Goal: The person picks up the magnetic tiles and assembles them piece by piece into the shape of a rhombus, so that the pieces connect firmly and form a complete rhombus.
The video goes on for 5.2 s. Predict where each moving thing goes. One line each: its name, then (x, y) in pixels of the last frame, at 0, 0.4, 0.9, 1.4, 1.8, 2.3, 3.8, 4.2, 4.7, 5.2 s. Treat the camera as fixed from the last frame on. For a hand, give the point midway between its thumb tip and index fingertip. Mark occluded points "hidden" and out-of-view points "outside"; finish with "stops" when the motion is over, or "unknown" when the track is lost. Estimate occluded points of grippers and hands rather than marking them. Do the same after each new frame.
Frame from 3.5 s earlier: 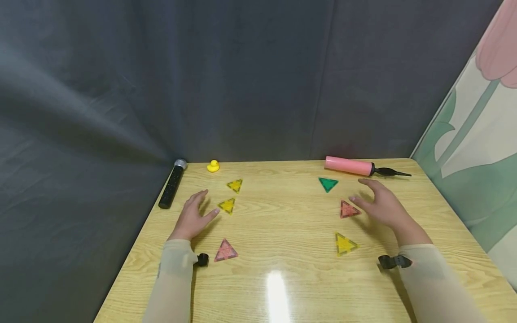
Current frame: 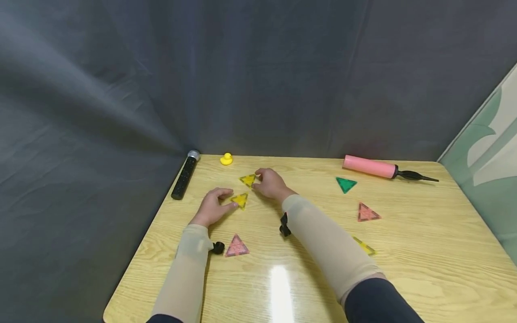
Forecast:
yellow triangular magnetic tile: (249, 180) (249, 180) (252, 181) (259, 183) (265, 187) (274, 192) (310, 217) (315, 216) (316, 214) (319, 213)
yellow triangular magnetic tile: (241, 200) (241, 199) (241, 200) (241, 202) (242, 203) (247, 206) (293, 236) (298, 235) (302, 237) (303, 237)
left hand: (241, 197) (242, 198) (245, 200) (244, 203) (244, 204) (248, 208) (294, 235) (300, 234) (307, 239) (311, 237)
right hand: (259, 179) (256, 178) (259, 180) (266, 184) (271, 188) (282, 189) (320, 217) (324, 215) (327, 214) (330, 214)

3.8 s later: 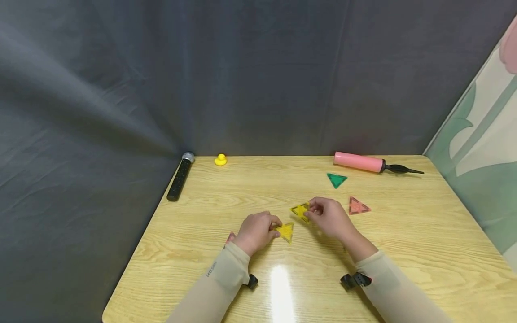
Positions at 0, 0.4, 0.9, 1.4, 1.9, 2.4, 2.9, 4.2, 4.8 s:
yellow triangular magnetic tile: (301, 212) (306, 210) (308, 209) (310, 208) (301, 214) (296, 218) (295, 221) (274, 213) (250, 208)
yellow triangular magnetic tile: (286, 231) (291, 230) (295, 232) (296, 231) (296, 231) (297, 232) (299, 233) (277, 224) (254, 218)
left hand: (288, 231) (293, 229) (299, 233) (303, 232) (297, 227) (297, 228) (297, 229) (273, 221) (251, 215)
right hand: (312, 211) (315, 210) (318, 209) (321, 208) (313, 211) (305, 215) (303, 218) (296, 223) (275, 234)

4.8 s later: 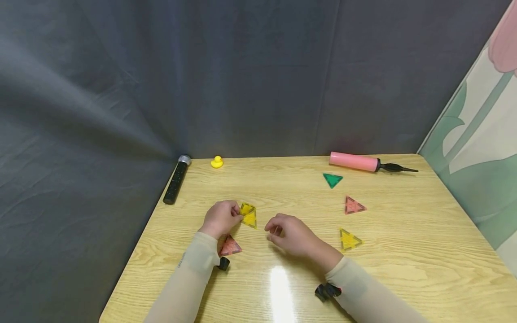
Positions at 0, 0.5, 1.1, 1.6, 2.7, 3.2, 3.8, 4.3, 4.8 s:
yellow triangular magnetic tile: (246, 209) (235, 208) (234, 208) (233, 207) (239, 207) (249, 210) (272, 213) (281, 215) (284, 216)
yellow triangular magnetic tile: (250, 219) (240, 217) (239, 218) (239, 217) (245, 217) (254, 220) (277, 224) (286, 226) (289, 227)
pink triangular magnetic tile: (230, 246) (230, 246) (230, 246) (228, 248) (264, 241) (283, 231) (299, 217) (306, 212) (301, 218)
left hand: (247, 217) (236, 217) (235, 217) (236, 216) (241, 216) (250, 218) (273, 222) (282, 224) (285, 225)
right hand: (272, 235) (249, 245) (236, 253) (234, 253) (267, 242) (288, 228) (308, 219) (316, 214) (310, 221)

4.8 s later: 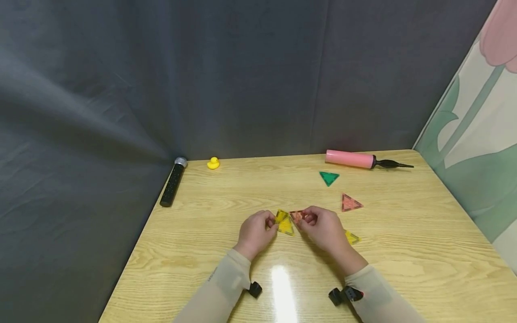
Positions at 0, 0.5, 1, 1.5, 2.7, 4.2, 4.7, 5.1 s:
yellow triangular magnetic tile: (281, 215) (284, 217) (284, 219) (284, 223) (281, 228) (278, 228) (274, 226) (263, 220)
yellow triangular magnetic tile: (286, 226) (288, 227) (288, 228) (289, 228) (289, 231) (286, 232) (280, 229) (269, 224)
pink triangular magnetic tile: (298, 217) (295, 220) (294, 220) (293, 221) (289, 221) (285, 220) (279, 218) (269, 213)
left hand: (283, 225) (284, 226) (287, 223) (290, 224) (291, 229) (287, 229) (280, 227) (270, 221)
right hand: (306, 220) (302, 223) (300, 224) (299, 225) (300, 225) (296, 225) (321, 221) (337, 232)

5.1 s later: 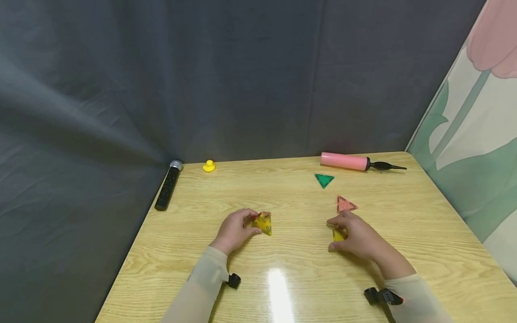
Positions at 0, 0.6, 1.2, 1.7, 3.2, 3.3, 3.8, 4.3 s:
yellow triangular magnetic tile: (259, 223) (243, 214) stops
yellow triangular magnetic tile: (266, 226) (250, 217) stops
pink triangular magnetic tile: (265, 215) (247, 207) stops
yellow triangular magnetic tile: (338, 236) (348, 238) (365, 233) (374, 228) (374, 221) (374, 220) (372, 221) (363, 221)
pink triangular magnetic tile: (345, 205) (345, 205) (345, 205) (345, 205) (340, 215) (340, 219) (327, 225) (319, 232)
left hand: (266, 224) (250, 211) (275, 197) (315, 212) (346, 224) (344, 226) (330, 230) (323, 235)
right hand: (333, 234) (345, 238) (364, 234) (373, 229) (376, 223) (377, 223) (379, 220) (371, 218)

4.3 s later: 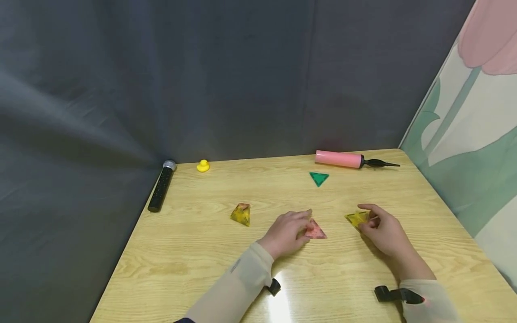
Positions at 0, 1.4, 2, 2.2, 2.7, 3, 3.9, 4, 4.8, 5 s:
yellow triangular magnetic tile: (357, 219) (333, 204) (323, 209) (320, 212) (317, 217) (314, 220) (312, 221) (312, 221) (308, 226) (308, 225)
right hand: (365, 215) (344, 206) (334, 212) (331, 216) (328, 220) (325, 224) (323, 224) (322, 225) stops

